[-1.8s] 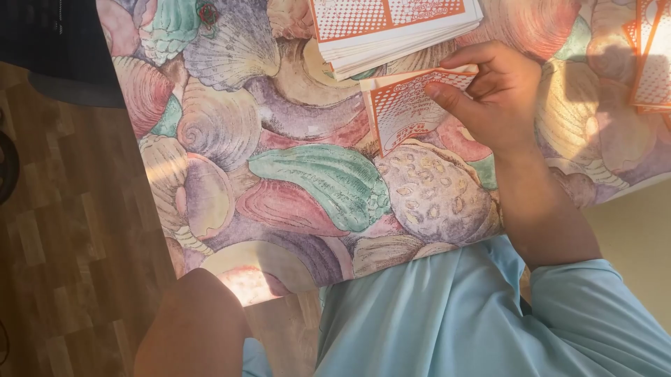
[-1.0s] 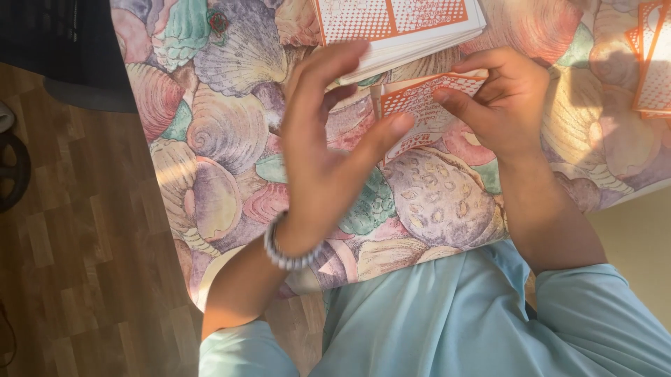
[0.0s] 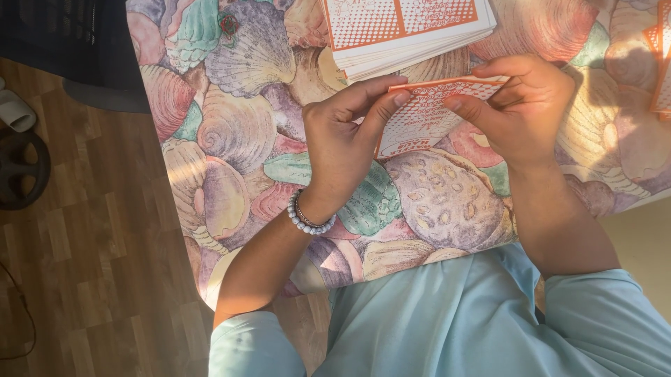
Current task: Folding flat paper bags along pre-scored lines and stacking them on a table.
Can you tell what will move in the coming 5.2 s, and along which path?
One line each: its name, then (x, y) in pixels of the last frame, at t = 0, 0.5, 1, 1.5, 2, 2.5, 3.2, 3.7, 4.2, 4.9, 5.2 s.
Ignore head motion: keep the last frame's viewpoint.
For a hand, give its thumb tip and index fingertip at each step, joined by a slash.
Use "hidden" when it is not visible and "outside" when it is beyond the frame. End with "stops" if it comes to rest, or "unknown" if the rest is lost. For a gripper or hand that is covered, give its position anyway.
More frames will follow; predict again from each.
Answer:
folded orange and white Waffle Haus paper bag: (430, 111) (418, 114) (406, 101) (353, 130) (382, 124) (392, 130) (419, 100) (427, 121) (439, 119) stops
left hand: (402, 94)/(401, 81) (394, 88)/(392, 78) (387, 97)/(392, 88) (358, 101)/(351, 104) (362, 101)/(360, 94) (364, 109)/(357, 99) (385, 106)/(383, 105) (358, 133)/(357, 140) (398, 151)/(406, 126) (398, 159)/(414, 129) (404, 168)/(419, 136)
right hand: (447, 96)/(480, 75) (457, 99)/(481, 81) (424, 123)/(444, 89) (392, 173)/(407, 144) (434, 115)/(443, 93) (455, 109)/(467, 101) (393, 147)/(412, 103) (399, 151)/(398, 146) (425, 163)/(420, 158) (446, 158)/(429, 160) (480, 143)/(455, 148)

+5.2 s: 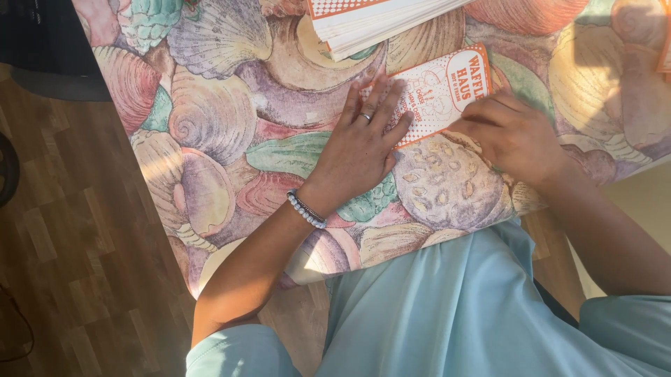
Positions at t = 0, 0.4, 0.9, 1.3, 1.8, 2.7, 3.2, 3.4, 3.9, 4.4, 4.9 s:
folded orange and white Waffle Haus paper bag: (432, 96) (431, 99) (433, 98) (427, 98) (434, 97) (432, 98) (446, 106) (463, 101) (489, 74) outside outside
left hand: (396, 151)/(410, 116) (397, 147)/(410, 112) (398, 146)/(411, 104) (397, 146)/(407, 98) (397, 144)/(414, 99) (405, 100)/(394, 80) (439, 109)/(423, 82) (471, 94)/(455, 84) (463, 38)/(475, 52) outside (359, 26)/outside
right hand: (475, 121)/(449, 127) (473, 119)/(453, 124) (463, 100)/(447, 91) (446, 69)/(436, 71) (455, 129)/(440, 128) (491, 60)/(466, 43) (526, 95)/(532, 74) (546, 100)/(570, 63) (515, 126)/(555, 67) outside (386, 39)/outside

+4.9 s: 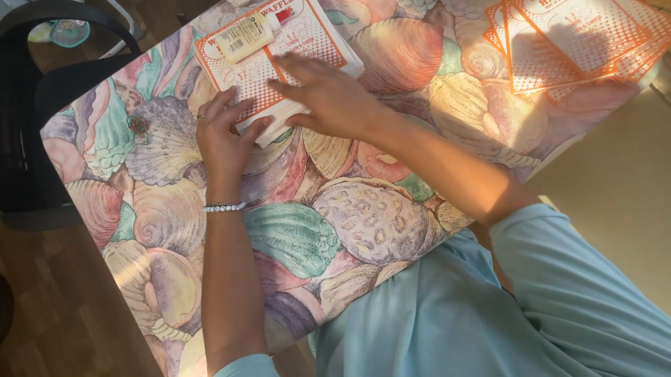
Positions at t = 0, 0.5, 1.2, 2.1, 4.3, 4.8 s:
unfolded orange and white Waffle Haus paper bag sheet: (273, 57) (267, 57) (254, 73) (246, 73) hidden (255, 126)
left hand: (270, 118)/(254, 101) (251, 104)/(244, 108) (246, 134)/(237, 117) (241, 119)/(237, 117) unknown
right hand: (292, 122)/(274, 82) (269, 116)/(269, 112) (281, 100)/(275, 110) (264, 97)/(266, 100) (269, 64)/(273, 5) (303, 134)/(320, 80)

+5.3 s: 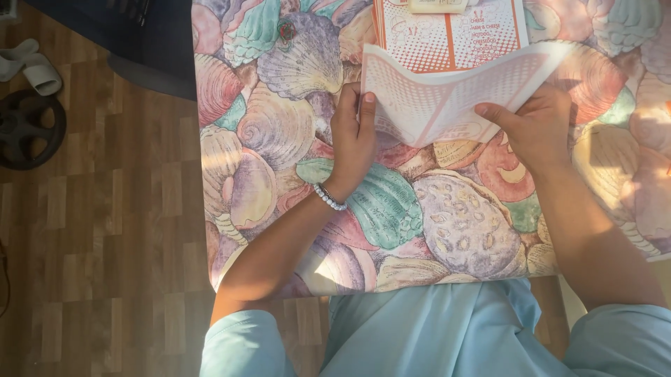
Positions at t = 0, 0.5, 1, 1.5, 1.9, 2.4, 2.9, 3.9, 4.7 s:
unfolded orange and white Waffle Haus paper bag sheet: (449, 99) (448, 84) (451, 90) (451, 86) (449, 84) (449, 85) (452, 85) (433, 129) (450, 186)
left hand: (369, 94)/(373, 96) (375, 97)/(375, 106) (380, 99)/(377, 91) (379, 95)/(383, 95) (377, 93)/(376, 94) (377, 98)/(378, 95) (381, 100)/(381, 98) (378, 100)/(381, 105) (372, 133)/(378, 123)
right hand: (476, 107)/(505, 124) (482, 101)/(497, 86) (484, 102)/(528, 134) (480, 104)/(498, 113) (480, 104)/(495, 116) (475, 105)/(509, 129) (479, 103)/(529, 135) (429, 83)/(463, 42) (438, 138)/(440, 134)

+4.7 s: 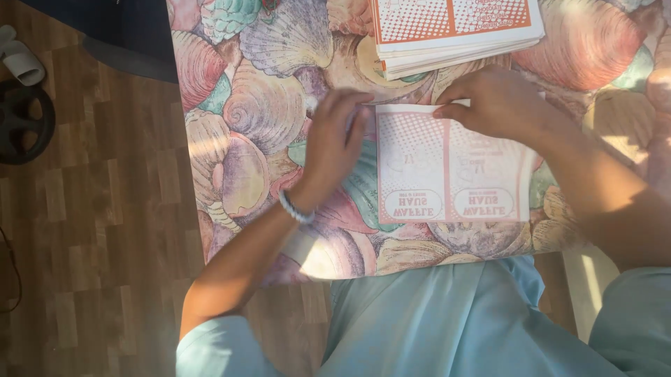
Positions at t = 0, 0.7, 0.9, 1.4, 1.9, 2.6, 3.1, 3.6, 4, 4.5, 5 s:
unfolded orange and white Waffle Haus paper bag sheet: (451, 162) (452, 157) (452, 154) (450, 145) (451, 86) (453, 85) (458, 82) (457, 89) (459, 80) (450, 85) (452, 87)
left hand: (366, 109)/(372, 98) (384, 106)/(389, 105) (383, 104)/(388, 109) (402, 106)/(388, 72) (381, 91)/(379, 74) (367, 90)/(362, 110) (368, 94)/(371, 98) (368, 94)/(369, 112) (375, 93)/(378, 96) (372, 96)/(376, 102) (372, 97)/(377, 93)
right hand: (438, 111)/(440, 107) (434, 107)/(433, 106) (433, 109)/(430, 98) (438, 93)/(441, 92) (495, 87)/(544, 20) (490, 90)/(512, 80) (483, 94)/(517, 62) (481, 94)/(518, 63) (484, 93)/(518, 60) (441, 72)/(476, 22) (450, 36)/(460, 44)

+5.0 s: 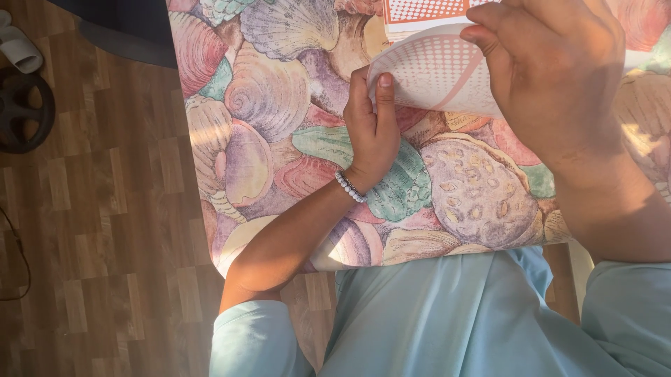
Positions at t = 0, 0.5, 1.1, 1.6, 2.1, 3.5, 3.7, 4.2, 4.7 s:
unfolded orange and white Waffle Haus paper bag sheet: (470, 68) (479, 158) (447, 146) (448, 149) (449, 148) (446, 150) stops
left hand: (383, 80)/(387, 76) (384, 145)/(385, 137) (378, 105)/(390, 98) (375, 102)/(383, 100) (374, 104)/(385, 96) (373, 104)/(379, 106) (370, 110)/(385, 104) (389, 109)/(374, 120) (376, 109)/(370, 124)
right hand: (470, 11)/(480, 21) (453, 85)/(453, 87) (422, 92)/(422, 93) (423, 92)/(422, 94) (423, 91)/(421, 95) (443, 96)/(412, 95) (449, 100)/(411, 97) (437, 115)/(416, 110) (435, 113)/(412, 108)

